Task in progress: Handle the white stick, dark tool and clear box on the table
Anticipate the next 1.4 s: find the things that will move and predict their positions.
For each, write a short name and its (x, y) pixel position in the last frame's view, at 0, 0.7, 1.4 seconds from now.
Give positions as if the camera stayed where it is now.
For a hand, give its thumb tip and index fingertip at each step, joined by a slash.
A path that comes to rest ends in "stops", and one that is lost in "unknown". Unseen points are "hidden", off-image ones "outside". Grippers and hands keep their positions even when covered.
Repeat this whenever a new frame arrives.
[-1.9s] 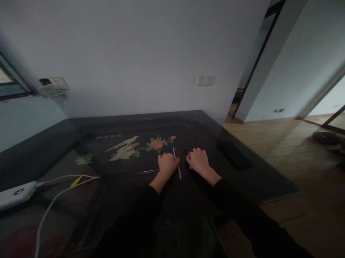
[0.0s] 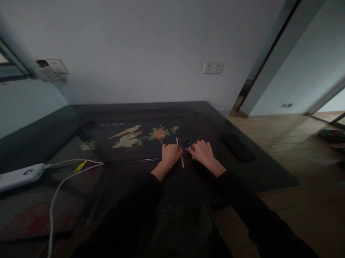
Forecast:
right hand: (188, 147)/(193, 151) (200, 152)/(198, 144) (201, 152)/(198, 145)

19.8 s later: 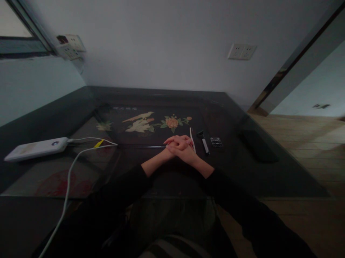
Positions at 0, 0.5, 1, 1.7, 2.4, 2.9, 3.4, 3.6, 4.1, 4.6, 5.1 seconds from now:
white toothbrush-like stick: (192, 141) (192, 141) (192, 141) (192, 143) (190, 143) (181, 137) (178, 138) (177, 138) (154, 139) stops
black and silver razor: (204, 143) (204, 143) (204, 143) (204, 143) (204, 143) (204, 143) (204, 143) (204, 143) (204, 143) (205, 143) (196, 142)
right hand: (165, 148)/(164, 145) (166, 149)/(163, 138) (167, 152)/(165, 130) (191, 138)/(193, 138) (190, 143)/(188, 141) (182, 140)/(184, 139) (179, 142)/(180, 143) (178, 141)/(179, 143) (201, 131)/(201, 132) (204, 142)/(202, 141) (196, 143)/(194, 141)

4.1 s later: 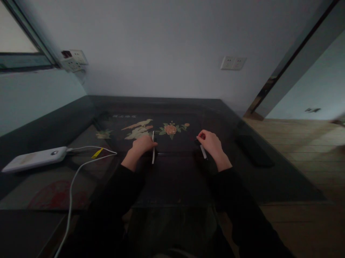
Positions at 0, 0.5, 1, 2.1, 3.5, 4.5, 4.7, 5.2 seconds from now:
black and silver razor: (203, 149) (203, 150) (194, 149) (175, 148) (171, 150) stops
small clear plastic box: (214, 148) (214, 148) (214, 148) (214, 148) (191, 148) (187, 148) stops
left hand: (156, 144)/(152, 147) (153, 145)/(150, 147) (153, 145)/(151, 147) (175, 144)/(170, 150) (170, 141)/(164, 148) (160, 144)/(156, 149) stops
right hand: (199, 137)/(199, 139) (202, 149)/(201, 147) (195, 149)/(193, 147) (173, 150)/(177, 147) (189, 153)/(187, 146) (186, 152)/(184, 144) stops

